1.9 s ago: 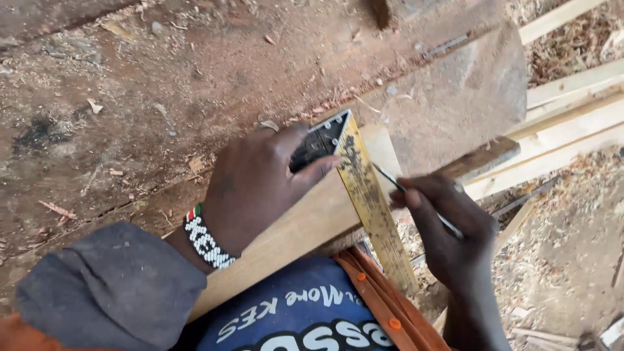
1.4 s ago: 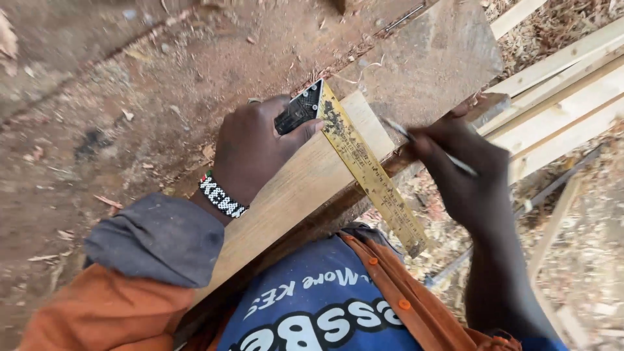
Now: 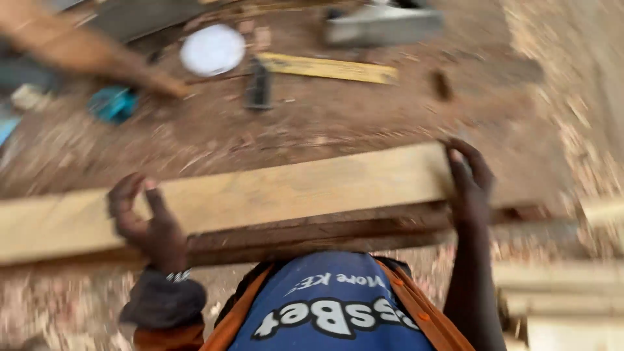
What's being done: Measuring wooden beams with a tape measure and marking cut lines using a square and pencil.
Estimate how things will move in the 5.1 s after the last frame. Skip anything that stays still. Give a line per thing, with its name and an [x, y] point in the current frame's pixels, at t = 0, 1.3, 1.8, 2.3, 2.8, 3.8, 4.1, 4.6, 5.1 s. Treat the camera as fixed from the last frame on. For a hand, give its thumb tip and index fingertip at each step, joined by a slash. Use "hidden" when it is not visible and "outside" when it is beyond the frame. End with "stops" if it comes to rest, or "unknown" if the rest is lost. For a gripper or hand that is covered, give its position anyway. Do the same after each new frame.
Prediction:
long grooved wooden beam: [229, 200] [170, 201] [158, 279] outside outside outside outside outside outside
striped pencil: hidden [367, 146] [341, 215] [538, 290] outside outside outside outside outside
left hand: [147, 182]/[146, 176] [86, 224]/[85, 220] [235, 280]/[244, 244] outside outside outside outside outside outside/[203, 338]
right hand: [454, 157]/[448, 144] [365, 206]/[359, 148] [346, 276]/[316, 205] [526, 269]/[481, 328] outside outside outside outside outside

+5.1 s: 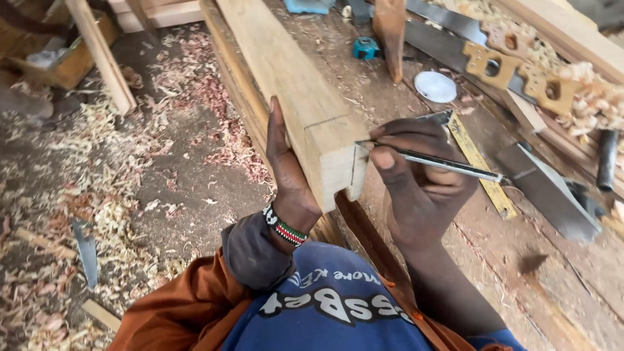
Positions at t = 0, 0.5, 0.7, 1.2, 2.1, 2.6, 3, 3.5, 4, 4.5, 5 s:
long grooved wooden beam: [291, 83] [302, 125] [301, 124] [302, 122] [301, 66] [303, 68] [305, 68] [303, 64] [301, 71] [308, 131] [308, 154]
striped pencil: [431, 161] [404, 144] [401, 149] [469, 213] [414, 169] [411, 164] [418, 158] [422, 138] [429, 146] [421, 193] [387, 177]
left hand: [275, 106]/[317, 93] [295, 148]/[332, 130] [296, 152]/[327, 133] [297, 143]/[315, 127] [269, 70]/[314, 56] [271, 74]/[320, 58] [269, 74]/[320, 53] [274, 75]/[319, 56] [284, 89]/[327, 73] [294, 141]/[317, 123] [299, 166]/[325, 151]
right hand: [378, 150]/[383, 145] [350, 151]/[352, 153] [353, 159]/[354, 164] [427, 208]/[422, 194] [360, 170]/[373, 155] [365, 163]/[376, 152] [365, 161]/[376, 151] [378, 139]/[385, 132] [385, 146]/[393, 141] [379, 191]/[383, 186] [348, 182]/[352, 183]

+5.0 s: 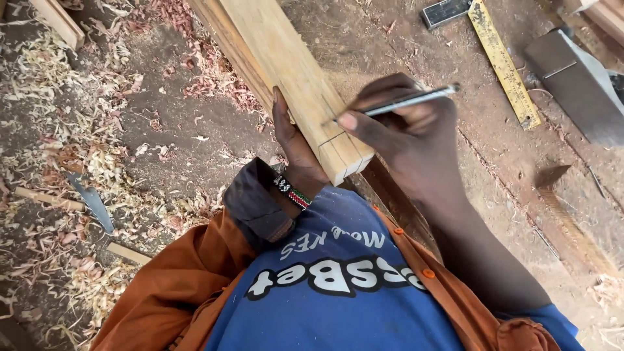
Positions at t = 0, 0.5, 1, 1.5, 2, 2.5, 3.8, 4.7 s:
long grooved wooden beam: [288, 78] [292, 84] [288, 85] [281, 76] [284, 71] [286, 78] [284, 93] [271, 76]
striped pencil: [395, 104] [395, 109] [418, 154] [404, 161] [402, 173] [417, 153] [405, 178] [333, 104]
left hand: [278, 96]/[310, 71] [285, 99]/[308, 78] [274, 96]/[294, 75] [264, 90]/[301, 62] [256, 78]/[296, 60] [270, 91]/[307, 78] [276, 113]/[295, 95] [293, 117]/[316, 124]
right hand: [341, 116]/[347, 117] [344, 124]/[350, 123] [366, 164]/[373, 154] [357, 173]/[366, 160] [359, 180]/[366, 171] [370, 162]/[375, 156] [358, 187]/[362, 187] [306, 89]/[309, 87]

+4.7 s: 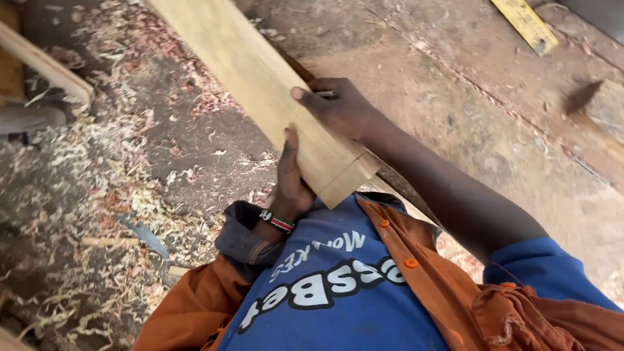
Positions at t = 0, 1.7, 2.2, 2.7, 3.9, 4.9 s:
long grooved wooden beam: [258, 86] outside [321, 113] [312, 124] [294, 80] [337, 59]
striped pencil: [325, 94] hidden hidden hidden hidden [525, 177]
left hand: [289, 120]/[315, 118] [229, 101]/[229, 91] [293, 161]/[289, 94] [338, 95]/[320, 67] [221, 22]/outside outside
right hand: [294, 88]/[298, 84] [391, 179]/[406, 154] unknown

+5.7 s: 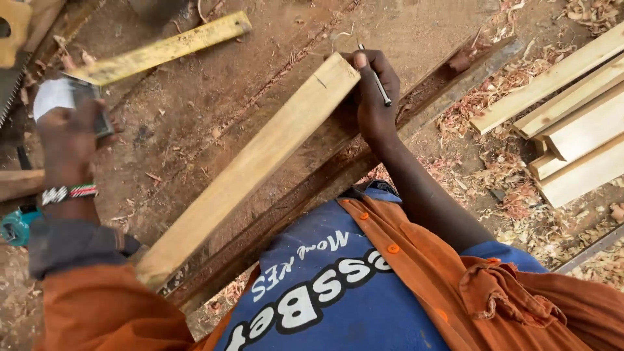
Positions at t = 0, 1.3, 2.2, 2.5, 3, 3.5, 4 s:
long grooved wooden beam: [239, 180] [177, 209] stops
yellow try square with black handle: [141, 59] [280, 67] [285, 65] [284, 64] [286, 65] [284, 63] [279, 59]
striped pencil: [374, 74] [386, 117] [359, 84] [352, 87] [336, 77] [366, 95] [360, 87]
left hand: [102, 100]/[100, 124] [320, 158]/[314, 107] [315, 158]/[310, 102] [312, 157]/[310, 103] [311, 156]/[308, 104] [313, 158]/[309, 103] [315, 161]/[311, 107]
right hand: [358, 58]/[345, 64] [349, 109]/[355, 111] [325, 80]/[326, 76] [321, 81]/[324, 76] [311, 74]/[310, 68] [327, 95]/[329, 97] [327, 89]/[322, 85]

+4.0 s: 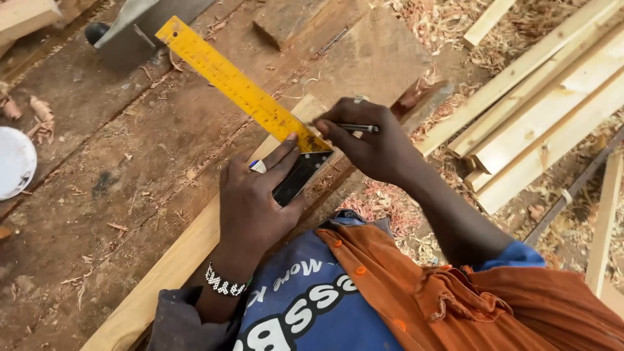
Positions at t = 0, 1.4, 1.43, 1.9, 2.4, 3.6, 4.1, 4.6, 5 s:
long grooved wooden beam: [200, 237] [223, 247] [223, 249] [221, 267] [208, 285] [171, 269] stops
yellow try square with black handle: [258, 102] hidden hidden hidden hidden [270, 156] [282, 139] [277, 135] [275, 132]
striped pencil: [346, 127] [370, 77] [372, 80] [381, 100] [373, 123] [381, 172] [362, 183] [359, 183] [370, 160]
right hand: [318, 130]/[311, 126] [408, 64]/[374, 82] [409, 64]/[375, 85] [368, 109]/[362, 97] [367, 125]/[356, 115] [363, 167]/[355, 168] [339, 183]/[339, 180] [336, 180]/[335, 178] [369, 155]/[352, 145]

